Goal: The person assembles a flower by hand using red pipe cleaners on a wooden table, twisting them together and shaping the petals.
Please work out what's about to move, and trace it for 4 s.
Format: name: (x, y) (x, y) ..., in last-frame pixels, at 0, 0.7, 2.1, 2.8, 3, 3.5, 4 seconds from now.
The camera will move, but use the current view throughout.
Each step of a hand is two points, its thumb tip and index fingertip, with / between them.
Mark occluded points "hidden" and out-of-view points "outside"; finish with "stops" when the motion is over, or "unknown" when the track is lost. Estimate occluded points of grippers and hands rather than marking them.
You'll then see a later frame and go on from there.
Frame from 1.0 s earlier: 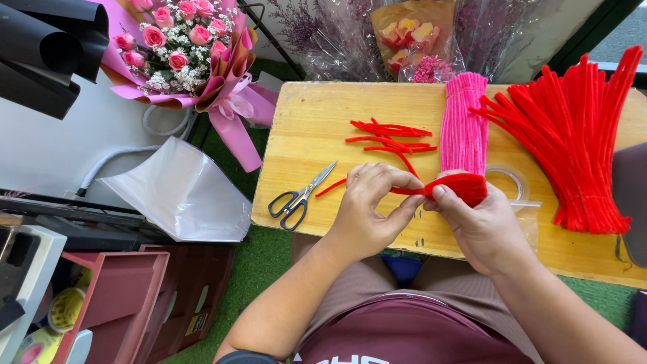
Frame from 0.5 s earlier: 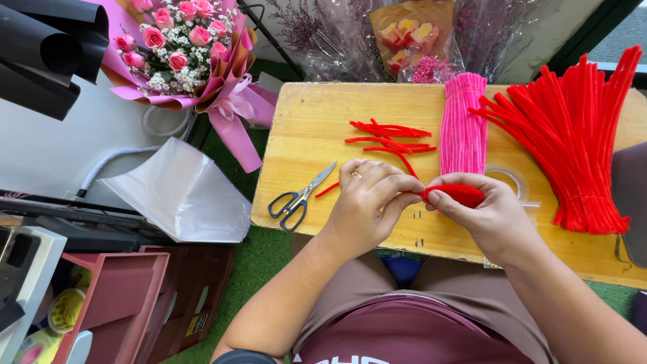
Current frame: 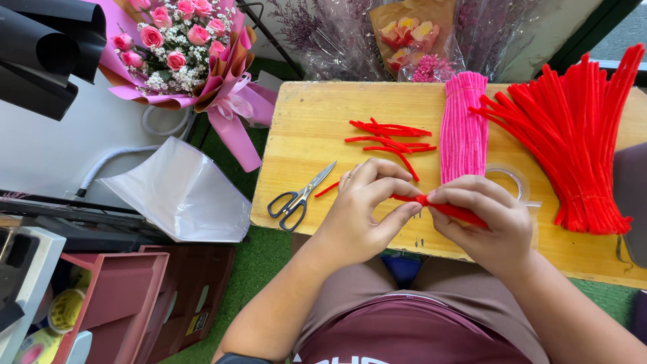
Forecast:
red pipe cleaner petal: (454, 211) (451, 194) (453, 205) (447, 207) (448, 209) (447, 215) (441, 219)
left hand: (419, 206)/(419, 199) (415, 197)/(419, 187) (416, 195)/(414, 193) (414, 207)/(411, 200) (419, 201)/(422, 190) (416, 205)/(416, 200) (411, 201)/(407, 202)
right hand: (430, 208)/(435, 199) (433, 200)/(431, 193) (427, 205)/(433, 199) (431, 212)/(429, 204) (435, 213)/(431, 204) (431, 220)/(426, 214) (427, 211)/(424, 208)

